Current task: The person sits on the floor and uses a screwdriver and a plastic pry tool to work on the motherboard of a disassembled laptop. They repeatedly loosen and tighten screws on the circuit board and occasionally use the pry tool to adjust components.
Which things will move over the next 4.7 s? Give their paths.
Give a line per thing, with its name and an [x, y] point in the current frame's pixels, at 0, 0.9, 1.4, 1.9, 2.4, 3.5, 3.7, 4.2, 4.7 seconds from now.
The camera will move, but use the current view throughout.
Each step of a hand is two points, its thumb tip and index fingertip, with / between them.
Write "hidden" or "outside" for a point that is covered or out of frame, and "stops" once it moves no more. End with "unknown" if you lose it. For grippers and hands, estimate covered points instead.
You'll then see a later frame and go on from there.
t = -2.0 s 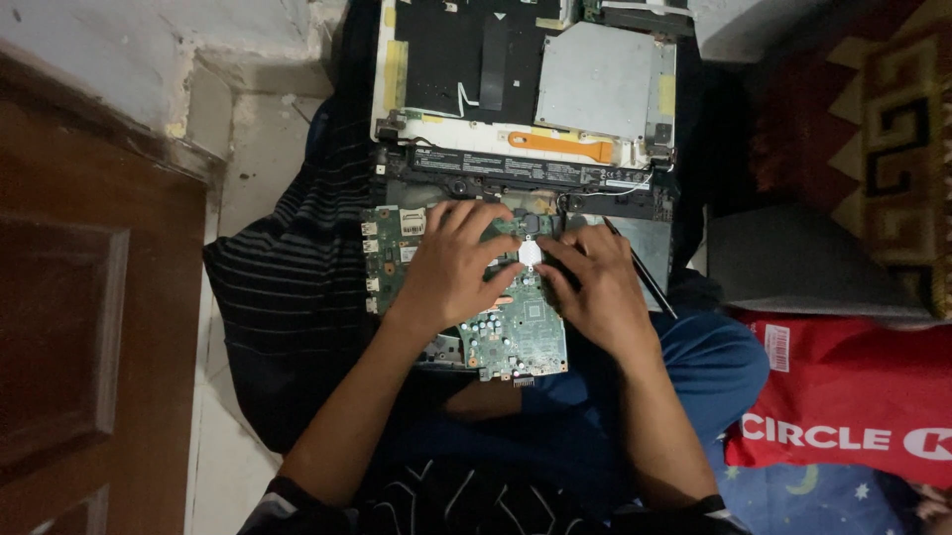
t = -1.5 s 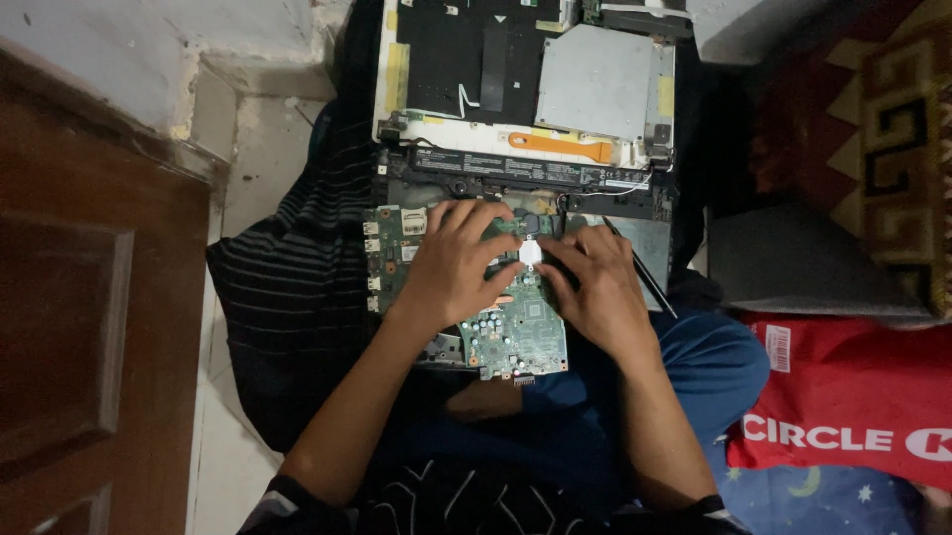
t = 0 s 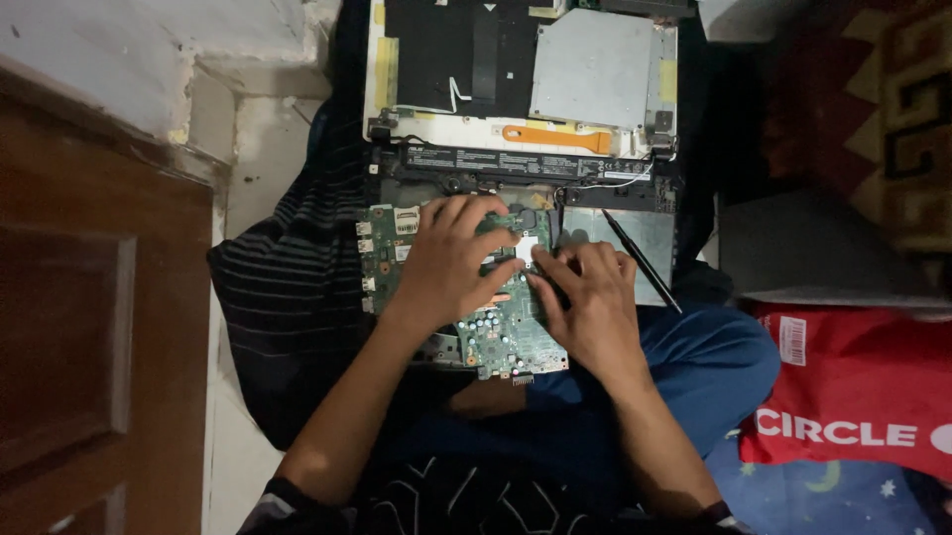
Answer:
left hand: [516, 262]/[510, 245] [514, 261]/[507, 244] [513, 263]/[506, 247] [514, 262]/[508, 243] [528, 261]/[520, 244] [544, 263]/[533, 240] [543, 262]/[533, 241] [542, 262]/[532, 241] [533, 256]/[525, 240]
right hand: [531, 281]/[534, 257] [531, 279]/[531, 256] [529, 280]/[529, 257] [529, 281]/[529, 258] outside outside outside outside [650, 223]/[666, 221]

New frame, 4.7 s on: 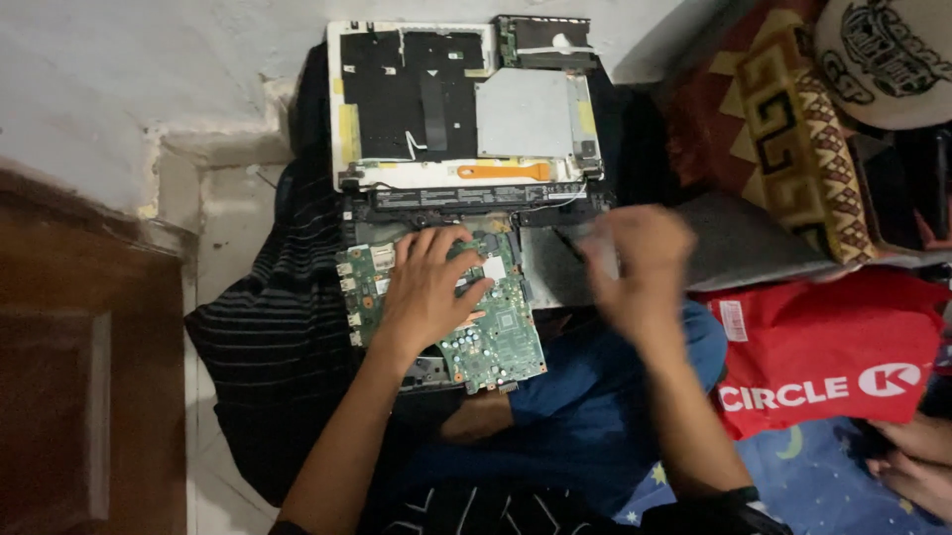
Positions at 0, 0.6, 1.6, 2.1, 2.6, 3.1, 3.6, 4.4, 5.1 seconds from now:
thin black screwdriver-like tool: [586, 262] [586, 262] [593, 262] [631, 270] [608, 298] [612, 302] [589, 345] [582, 361] [596, 369]
left hand: [485, 281]/[477, 268] [483, 282]/[476, 267] [486, 280]/[480, 259] [485, 280]/[479, 256] [487, 280]/[480, 256] [488, 266]/[482, 248] [516, 323]/[530, 310] [508, 344]/[517, 334] [503, 359]/[521, 352]
right hand: [579, 237]/[591, 233] [519, 284]/[502, 277] [591, 272]/[604, 265] [636, 272]/[630, 268] [608, 303]/[613, 306] [612, 307]/[614, 303] [593, 352]/[596, 343] [598, 376]/[595, 356] [587, 390]/[590, 365]

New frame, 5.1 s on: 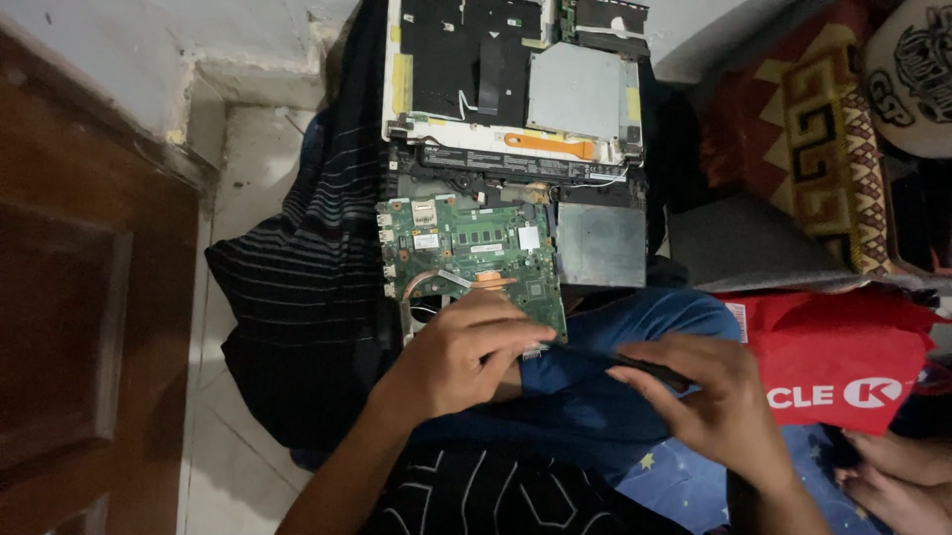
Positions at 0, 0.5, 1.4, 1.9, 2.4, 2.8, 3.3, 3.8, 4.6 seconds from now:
thin black screwdriver-like tool: [628, 361] [617, 266] [576, 231] [575, 228] [576, 227] [577, 225] [576, 216] [572, 207] [572, 207]
left hand: [530, 341]/[551, 336] [518, 265]/[519, 245] [527, 250]/[512, 224] [528, 250]/[512, 221] [528, 250]/[516, 238] stops
right hand: [614, 381]/[618, 357] [610, 275]/[609, 255] [571, 233]/[571, 231] [567, 234]/[565, 228] [572, 234]/[568, 227] [569, 231]/[566, 226] [574, 226]/[576, 220] [576, 212]/[577, 207] [570, 214]/[576, 206]

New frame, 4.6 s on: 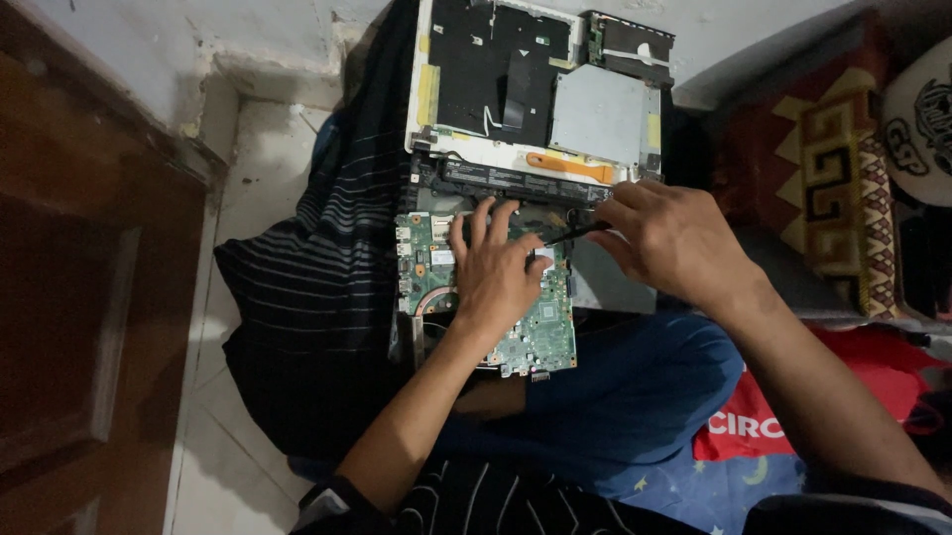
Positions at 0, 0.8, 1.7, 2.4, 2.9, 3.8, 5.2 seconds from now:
thin black screwdriver-like tool: [599, 226] [601, 229] [601, 234] [604, 235] [623, 237] [667, 297] [668, 300]
left hand: [547, 262]/[536, 252] [548, 262]/[536, 251] [545, 263]/[535, 250] [548, 261]/[534, 246] [549, 259]/[538, 242] [593, 293]/[597, 282] [598, 297]/[600, 292]
right hand: [597, 232]/[603, 225] [598, 241]/[601, 227] [593, 239]/[606, 240] [594, 232]/[614, 246] [629, 247]/[630, 228] [686, 306]/[687, 297] [821, 255]/[870, 244]

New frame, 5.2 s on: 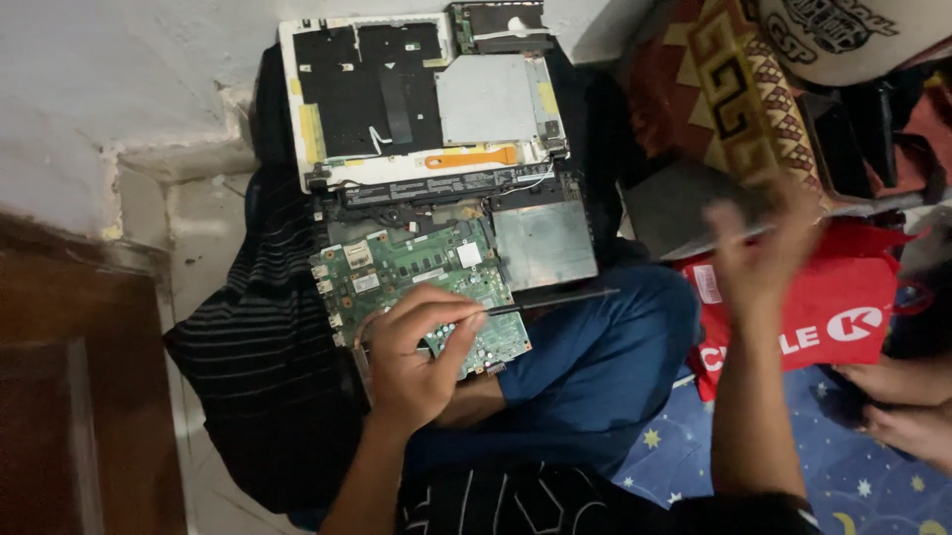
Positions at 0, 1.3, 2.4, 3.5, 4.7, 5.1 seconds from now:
thin black screwdriver-like tool: [550, 302] [557, 294] [560, 294] [508, 271] stops
left hand: [482, 318]/[486, 312] [488, 310]/[486, 305] [460, 299]/[452, 265] [469, 269]/[465, 261] [468, 265]/[464, 259] [465, 280]/[463, 260]
right hand: [719, 201]/[758, 178] [603, 351]/[631, 246] [581, 306]/[583, 284] [511, 268]/[520, 279] [503, 268]/[511, 275] [504, 271]/[507, 276]

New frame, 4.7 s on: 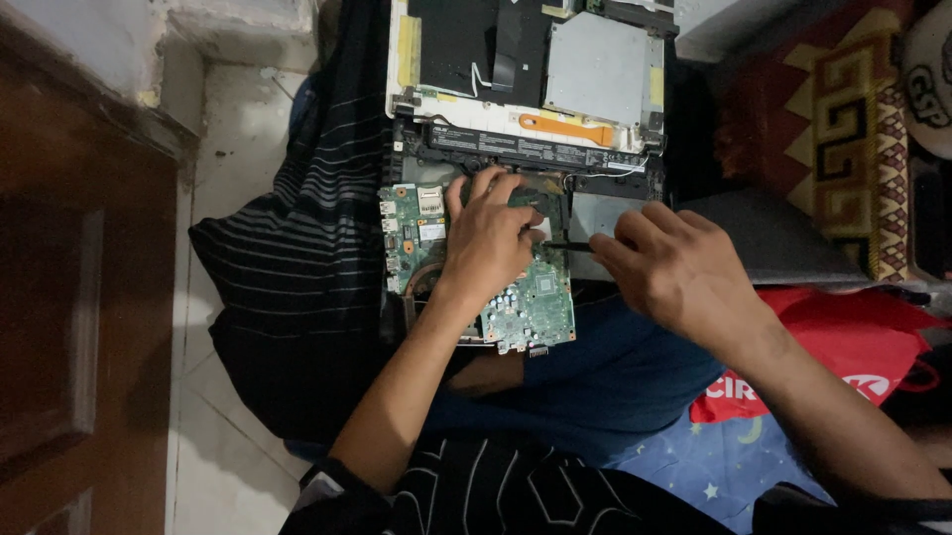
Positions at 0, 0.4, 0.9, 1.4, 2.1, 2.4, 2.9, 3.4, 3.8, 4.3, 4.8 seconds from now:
left hand: [538, 230]/[535, 222] [532, 245]/[535, 223] [528, 247]/[543, 242] [527, 243]/[529, 243] [533, 246]/[543, 238] [537, 245]/[546, 235] [536, 248]/[546, 234] [533, 248]/[525, 248] [535, 247]/[541, 238] stops

